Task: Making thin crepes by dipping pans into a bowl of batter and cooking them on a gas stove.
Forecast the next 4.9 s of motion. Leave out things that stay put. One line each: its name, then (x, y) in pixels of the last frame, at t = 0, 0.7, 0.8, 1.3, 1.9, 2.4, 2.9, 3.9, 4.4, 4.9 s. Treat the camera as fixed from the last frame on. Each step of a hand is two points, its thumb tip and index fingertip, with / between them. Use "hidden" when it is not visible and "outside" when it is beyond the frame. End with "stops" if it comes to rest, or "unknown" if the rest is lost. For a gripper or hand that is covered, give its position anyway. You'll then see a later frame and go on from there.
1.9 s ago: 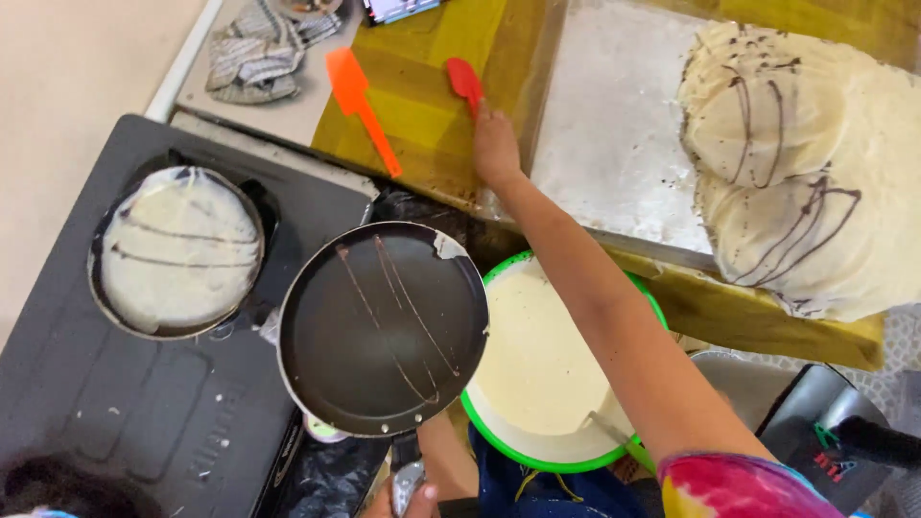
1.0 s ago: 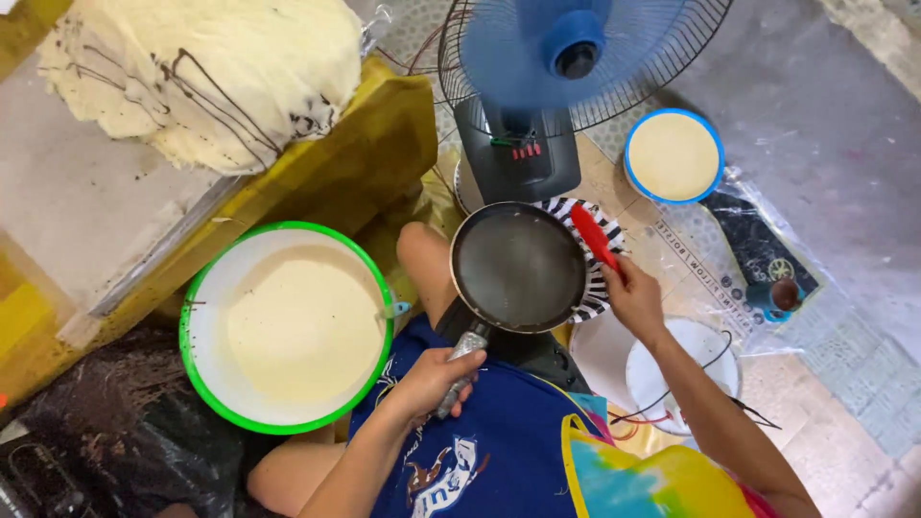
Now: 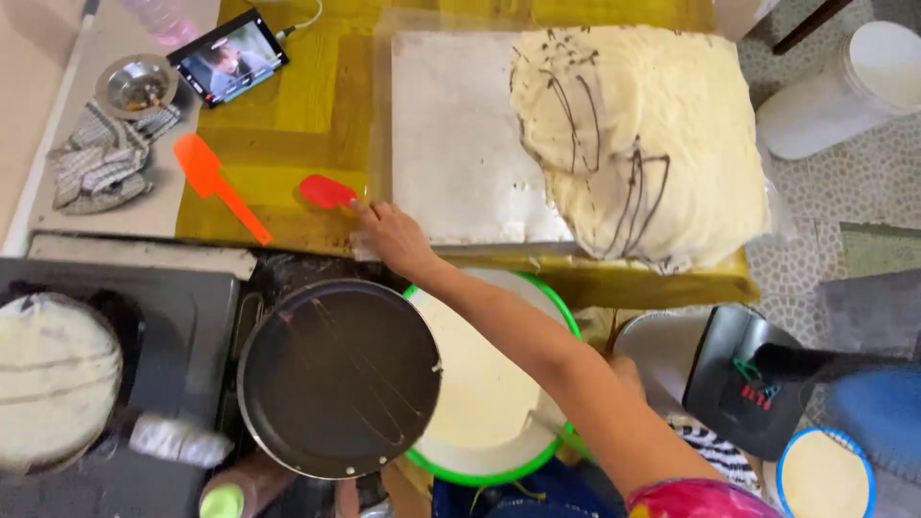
black crepe pan with wrapped handle: (561, 201) outside outside outside outside (173, 296) (382, 444) (405, 395) (418, 366) (487, 427)
red silicone spatula: (340, 196) (319, 181) stops
ladle with green handle: (558, 430) (558, 430) (558, 430) (558, 430) (558, 430) (558, 430) (531, 373) (512, 375) (522, 452) (533, 378)
thin crepe with chocolate stripes: (576, 112) (575, 122) (571, 128) (566, 115) (565, 140) (565, 104) stops
right hand: (371, 228)/(363, 210) (602, 81)/(601, 84) (590, 83)/(589, 81) (590, 90)/(586, 79) (618, 96)/(627, 63) (517, 337)/(507, 321) (570, 372)/(568, 374) (610, 388)/(581, 361) (639, 454)/(599, 431) (604, 404)/(593, 371)

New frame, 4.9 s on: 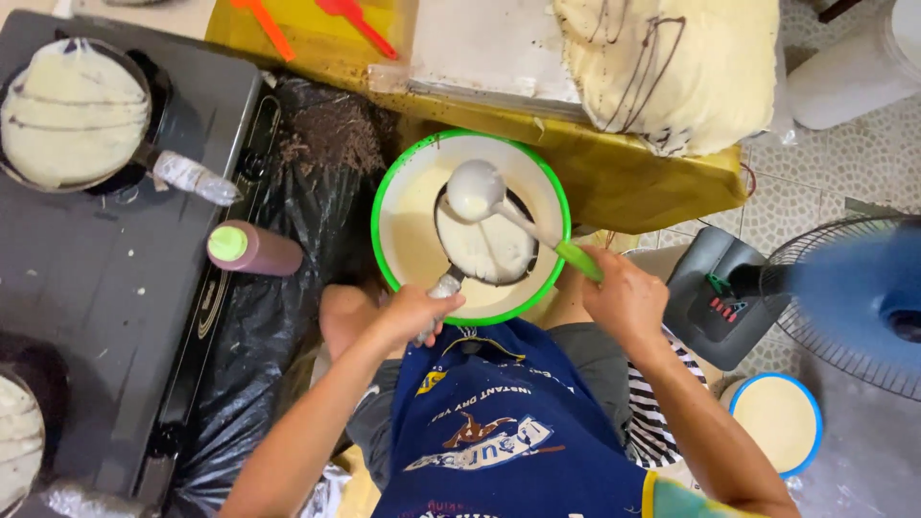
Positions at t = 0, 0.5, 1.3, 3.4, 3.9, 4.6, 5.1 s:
black crepe pan with wrapped handle: (486, 235) (511, 217) (450, 230) (5, 410) stops
black crepe pan with wrapped handle: (14, 437) (14, 437) (14, 437) (615, 44) (632, 19) outside (271, 186)
ladle with green handle: (532, 230) (549, 205) (521, 277) (557, 301) stops
chocolate squeeze bottle with green cap: (256, 249) (256, 249) (256, 249) (256, 249) (256, 249) (256, 249) (283, 240)
thin crepe with chocolate stripes: (14, 437) (14, 437) (14, 437) (610, 42) (615, 30) (622, 15) (622, 15)
left hand: (460, 297)/(442, 316) (486, 328)/(476, 337) (392, 297)/(389, 301) unknown
right hand: (592, 277)/(588, 250) (615, 268)/(607, 232) (559, 292)/(564, 277) (629, 189)/(635, 183) (691, 114)/(692, 67) (697, 3)/outside (413, 277)/(389, 323)

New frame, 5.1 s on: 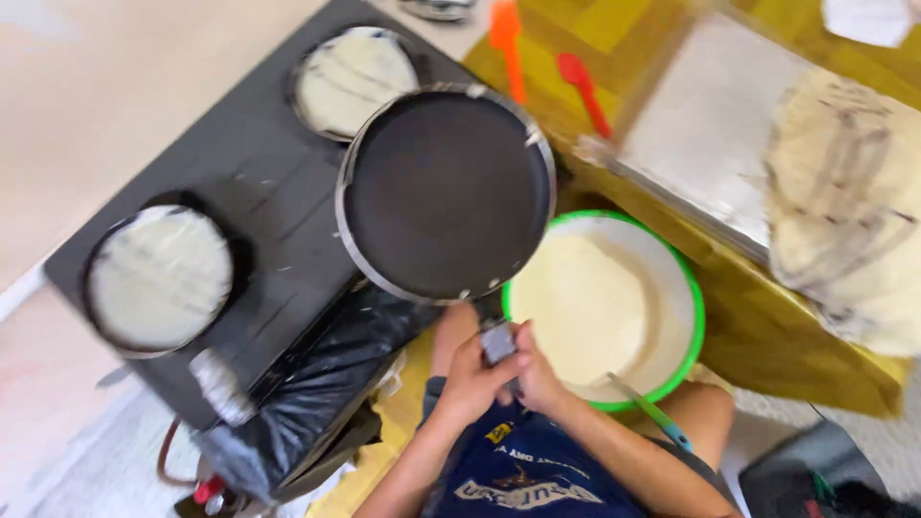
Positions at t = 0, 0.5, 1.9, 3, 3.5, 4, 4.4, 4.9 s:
black crepe pan with wrapped handle: (446, 193) (324, 283) (211, 295) (606, 308) (507, 294) (576, 260) (764, 485) outside
red silicone spatula: (584, 91) (584, 91) (584, 91) (584, 91) (584, 91) (689, 184) outside outside
chocolate squeeze bottle with green cap: (435, 246) (458, 243) (412, 264) (422, 260) stops
left hand: (523, 362)/(521, 335) (380, 415)/(384, 421) (338, 449)/(350, 472) (528, 429)/(519, 443) (469, 412)/(462, 421) (516, 367)/(509, 379) (632, 493)/(603, 487) outside
right hand: (530, 326)/(486, 354) (440, 257)/(469, 216) (402, 297)/(418, 244) (820, 502)/(807, 489) (607, 191)/(612, 169) (684, 234)/(687, 207) outside outside

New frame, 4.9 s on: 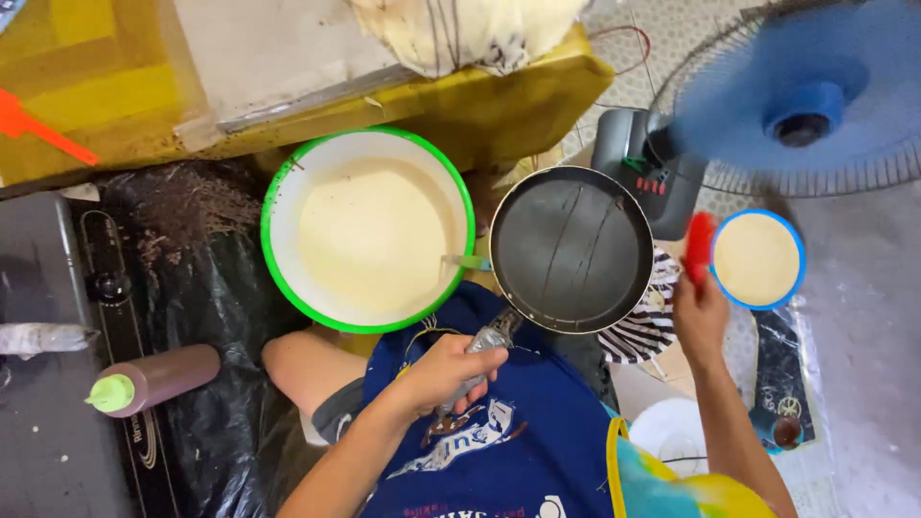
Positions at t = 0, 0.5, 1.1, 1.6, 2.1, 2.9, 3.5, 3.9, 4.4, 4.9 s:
black crepe pan with wrapped handle: (570, 249) (605, 259) (373, 197) (243, 314) (277, 287) (308, 244) (294, 230) (299, 210) (363, 247) (369, 226)
red silicone spatula: (699, 256) (710, 285) (524, 172) (123, 141) (131, 158) stops
ladle with green handle: (463, 262) (463, 262) (463, 262) (463, 262) (423, 241) (351, 250) (266, 261) (298, 272) (389, 228) (398, 197)
left hand: (502, 353)/(488, 376) (525, 332)/(516, 363) (368, 363)/(382, 376) (320, 420)/(328, 414) (325, 375)/(336, 397) (327, 330)/(343, 351) (363, 327)/(383, 336) (328, 306)/(357, 324) (361, 331)/(361, 354) (384, 352)/(388, 365)
right hand: (680, 275)/(680, 273) (691, 292)/(689, 292) (548, 215)/(544, 179) (202, 169)/(164, 133) (461, 227)/(471, 231) (463, 232)/(433, 212) (427, 224)/(373, 211) (442, 246)/(401, 233) (481, 246)/(469, 217) (508, 225)/(491, 197)

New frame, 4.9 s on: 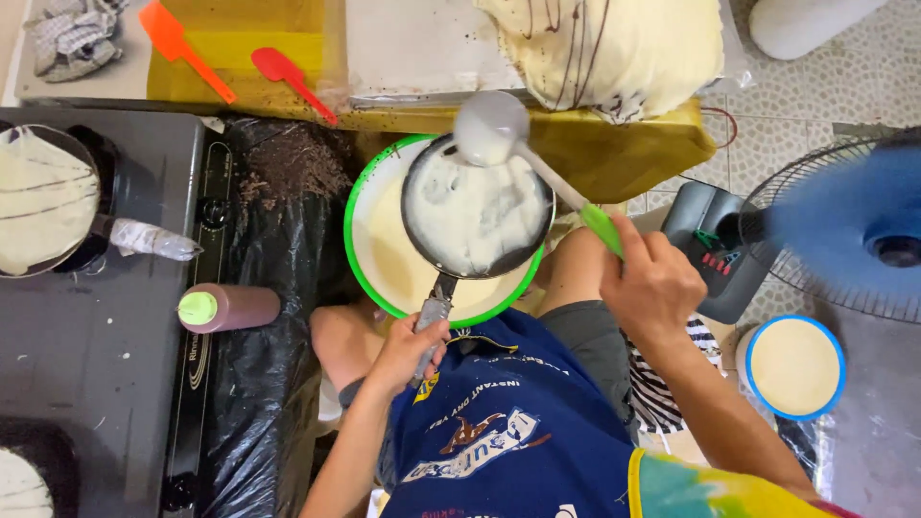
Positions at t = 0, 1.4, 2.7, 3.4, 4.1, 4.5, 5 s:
black crepe pan with wrapped handle: (476, 204) (500, 213) (395, 230) outside (21, 191) stops
black crepe pan with wrapped handle: (37, 200) (37, 200) (37, 200) (264, 71) outside outside (123, 288)
ladle with green handle: (555, 181) (571, 161) hidden (521, 284) stops
chocolate squeeze bottle with green cap: (230, 307) (230, 307) (230, 307) (230, 307) (230, 307) (230, 307) (335, 289)
thin crepe with chocolate stripes: (39, 199) (39, 199) (39, 199) (259, 74) (434, 30) (525, 8) (525, 8)
left hand: (447, 322)/(443, 336) (443, 330)/(438, 343) (421, 319)/(427, 336) (123, 200)/(157, 202) (388, 289)/(420, 289) (400, 255)/(409, 245) (284, 386)/(288, 381)
right hand: (621, 245)/(619, 214) (640, 234)/(636, 198) (197, 199)/(216, 220) (396, 152)/(376, 158) (624, 77)/(623, 27) (608, 56)/(617, 9) (312, 271)/(325, 286)

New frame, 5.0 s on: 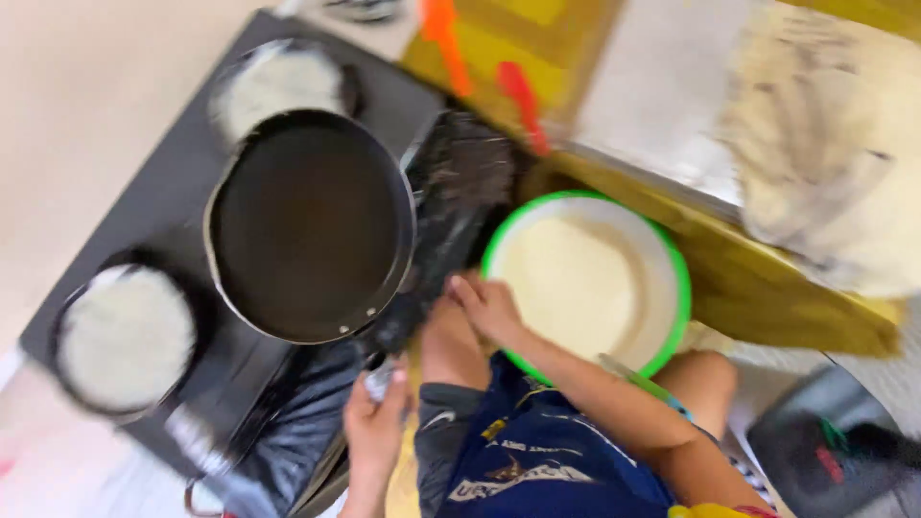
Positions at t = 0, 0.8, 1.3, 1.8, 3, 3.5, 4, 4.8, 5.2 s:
black crepe pan with wrapped handle: (309, 226) (585, 308) (620, 312) (215, 290) (556, 276) (560, 258) (549, 246) (602, 301) (621, 293)
ladle with green handle: (642, 384) (642, 384) (642, 384) hidden (694, 359) (657, 326) (676, 302) (669, 314) (728, 317)
chocolate squeeze bottle with green cap: (473, 309) (665, 374) (727, 372) (424, 272) (369, 287) stops
left hand: (398, 379)/(401, 375) (536, 401)/(525, 416) (565, 402)/(550, 419) (360, 429)/(352, 423) (506, 345)/(471, 347) (514, 328)/(503, 352) (512, 345)/(524, 369) (553, 355)/(528, 372) (547, 379)/(534, 398)
right hand: (458, 283)/(457, 297) (623, 391)/(653, 344) (691, 380)/(737, 346) (419, 307)/(416, 290) (756, 389)/(776, 392) (721, 378)/(722, 351) (749, 363)/(744, 331) (708, 376)/(722, 349) (763, 397)/(781, 364)

